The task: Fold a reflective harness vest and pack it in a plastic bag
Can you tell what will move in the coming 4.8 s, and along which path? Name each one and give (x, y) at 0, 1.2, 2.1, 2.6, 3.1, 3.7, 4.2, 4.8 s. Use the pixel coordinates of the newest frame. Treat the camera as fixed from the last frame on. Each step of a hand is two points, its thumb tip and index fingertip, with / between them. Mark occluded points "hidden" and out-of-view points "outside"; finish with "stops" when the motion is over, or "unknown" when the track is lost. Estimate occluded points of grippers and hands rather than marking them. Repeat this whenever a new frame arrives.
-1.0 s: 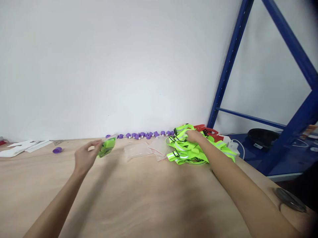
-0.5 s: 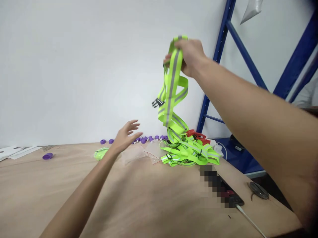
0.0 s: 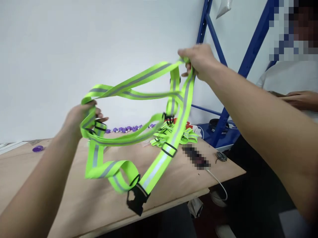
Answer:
neon green reflective harness vest: (142, 126) (131, 151) (147, 117) (142, 121) (138, 170) (134, 175) (131, 174) (129, 177)
right hand: (176, 52)/(184, 53) (156, 114)/(158, 117) (180, 86)/(180, 87) (189, 87)/(190, 86) (155, 124)/(162, 124) (188, 164)/(177, 157) (195, 151)/(192, 141) (180, 161)/(172, 156)

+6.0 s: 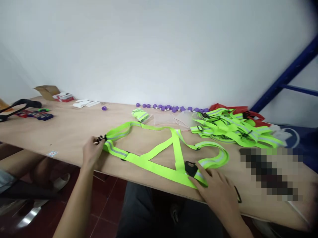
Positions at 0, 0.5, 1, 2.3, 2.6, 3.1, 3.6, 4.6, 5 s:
neon green reflective harness vest: (161, 155) (165, 152) (171, 153) (181, 155) (179, 156) (180, 156) (175, 162) (174, 160) (178, 169)
left hand: (104, 139)/(99, 140) (103, 132)/(106, 130) (125, 131)/(124, 125) (151, 171)/(156, 159) (146, 166)/(150, 156) (146, 162)/(149, 153) (134, 169)/(139, 165) (174, 199)/(183, 184) (171, 189)/(179, 181)
right hand: (194, 177)/(197, 164) (199, 172)/(199, 165) (210, 170)/(210, 161) (231, 194)/(227, 171) (219, 189)/(213, 174) (227, 169)/(220, 158) (228, 199)/(220, 190) (176, 135)/(175, 133) (182, 139)/(183, 136)

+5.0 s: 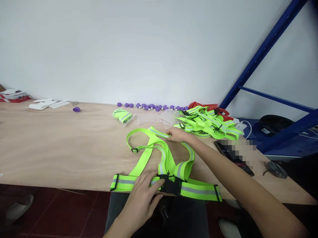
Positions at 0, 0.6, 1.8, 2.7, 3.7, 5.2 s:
neon green reflective harness vest: (164, 169) (166, 168) (163, 162) (162, 164) (161, 167) (163, 154)
left hand: (158, 191)/(165, 181) (162, 193)/(167, 183) (171, 191)/(175, 177) (179, 205)/(182, 183) (112, 201)/(114, 179) unknown
right hand: (166, 138)/(167, 135) (169, 124)/(172, 120) (182, 142)/(182, 132) (170, 138)/(174, 135) (175, 186)/(170, 176) (144, 186)/(142, 166)

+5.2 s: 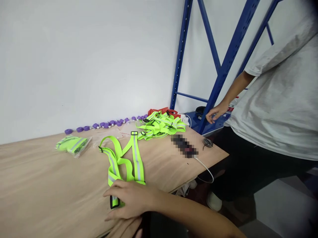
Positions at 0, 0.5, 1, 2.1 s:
neon green reflective harness vest: (125, 169) (125, 174) (129, 180) (130, 170)
right hand: (106, 219)/(102, 195) (125, 201)/(127, 190) (146, 212)/(141, 202) (138, 179)/(137, 177)

